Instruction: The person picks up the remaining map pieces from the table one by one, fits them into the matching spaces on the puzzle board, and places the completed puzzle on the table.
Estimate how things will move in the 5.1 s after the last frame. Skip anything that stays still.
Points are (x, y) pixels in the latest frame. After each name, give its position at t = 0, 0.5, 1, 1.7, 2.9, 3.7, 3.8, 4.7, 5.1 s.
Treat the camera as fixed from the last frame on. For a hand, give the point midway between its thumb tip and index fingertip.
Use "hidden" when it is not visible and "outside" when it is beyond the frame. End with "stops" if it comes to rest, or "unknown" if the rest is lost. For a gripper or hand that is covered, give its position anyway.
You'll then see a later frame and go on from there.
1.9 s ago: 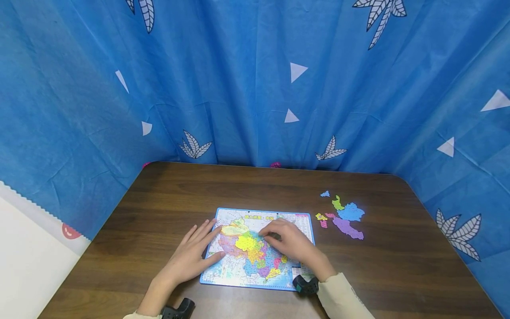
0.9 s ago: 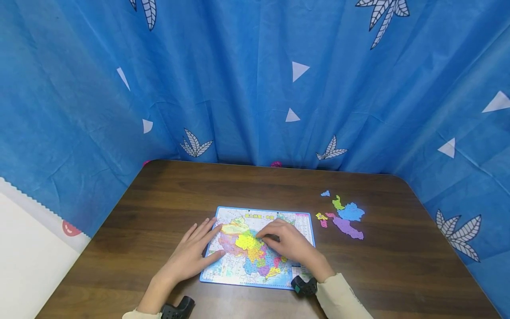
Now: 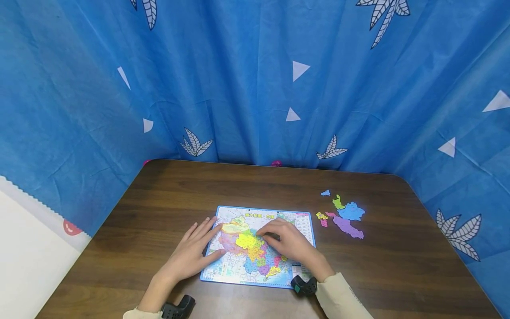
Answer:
right hand: (258, 240) (259, 239) (259, 239) (258, 240) (258, 239) (257, 242) (257, 242) (261, 237) (270, 229)

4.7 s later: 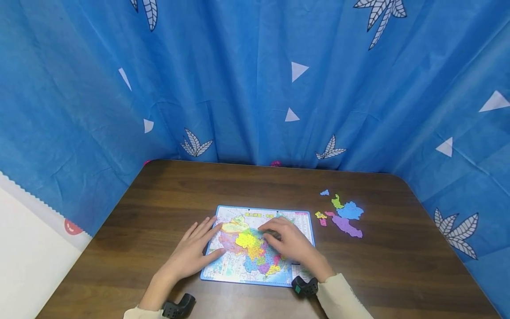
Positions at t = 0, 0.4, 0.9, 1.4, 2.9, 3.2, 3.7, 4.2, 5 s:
right hand: (260, 236) (269, 228) (283, 219) (295, 213) (330, 203) (334, 204) (340, 206) (341, 210) (342, 211)

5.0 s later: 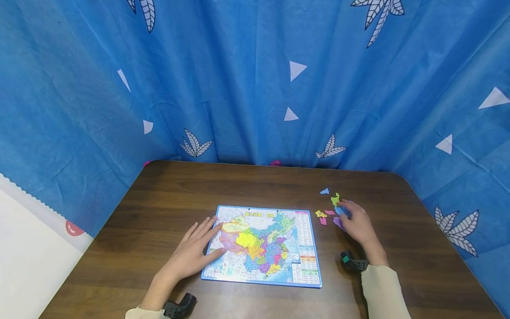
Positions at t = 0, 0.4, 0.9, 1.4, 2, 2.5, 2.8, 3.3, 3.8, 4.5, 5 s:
large blue map piece: (345, 211) (343, 210) (343, 210) (342, 210) (342, 210) (340, 210) (340, 210) (341, 210) (340, 209) (323, 212) (325, 211)
large purple map piece: (338, 222) (338, 222) (338, 222) (338, 222) (336, 224) (333, 225) (335, 227) (336, 229) (335, 229) (323, 229) (325, 233)
right hand: (342, 209) (342, 209) (341, 210) (341, 210) (341, 211) (338, 210) (338, 211) (338, 210) (338, 209) (321, 213) (322, 211)

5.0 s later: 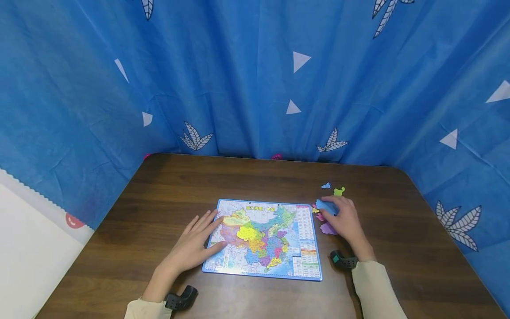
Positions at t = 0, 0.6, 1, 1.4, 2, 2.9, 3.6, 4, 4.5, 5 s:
large blue map piece: (326, 206) (327, 204) (324, 205) (321, 203) (314, 202) (308, 203) (301, 209) (299, 209) stops
large purple map piece: (329, 229) (331, 230) (342, 230) stops
right hand: (324, 206) (324, 201) (323, 203) (319, 200) (309, 202) (305, 205) (297, 211) (296, 212) stops

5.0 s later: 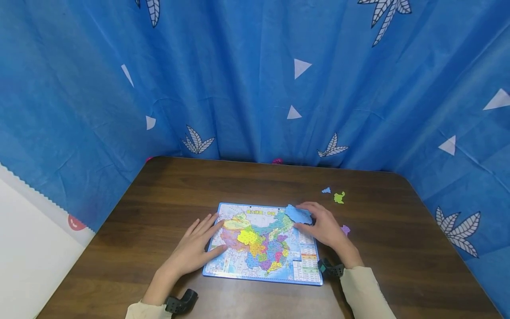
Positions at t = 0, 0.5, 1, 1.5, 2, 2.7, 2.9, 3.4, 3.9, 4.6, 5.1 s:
large blue map piece: (298, 215) (296, 215) (294, 216) (292, 219) (283, 224) (282, 225) (282, 225) (284, 224) (278, 223) (258, 229) (245, 234)
right hand: (296, 219) (293, 219) (291, 220) (289, 223) (284, 228) (286, 225) (285, 226) (282, 229) (277, 229) (256, 235) (242, 240)

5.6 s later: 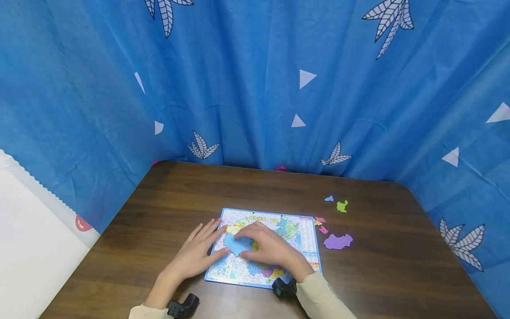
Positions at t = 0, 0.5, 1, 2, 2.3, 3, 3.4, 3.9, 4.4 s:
large blue map piece: (237, 245) (231, 244) (230, 243) (230, 247) (229, 247) (229, 249) (229, 251) (229, 244) (233, 234)
right hand: (235, 248) (231, 245) (232, 244) (235, 249) (234, 249) (235, 251) (236, 251) (236, 244) (240, 234)

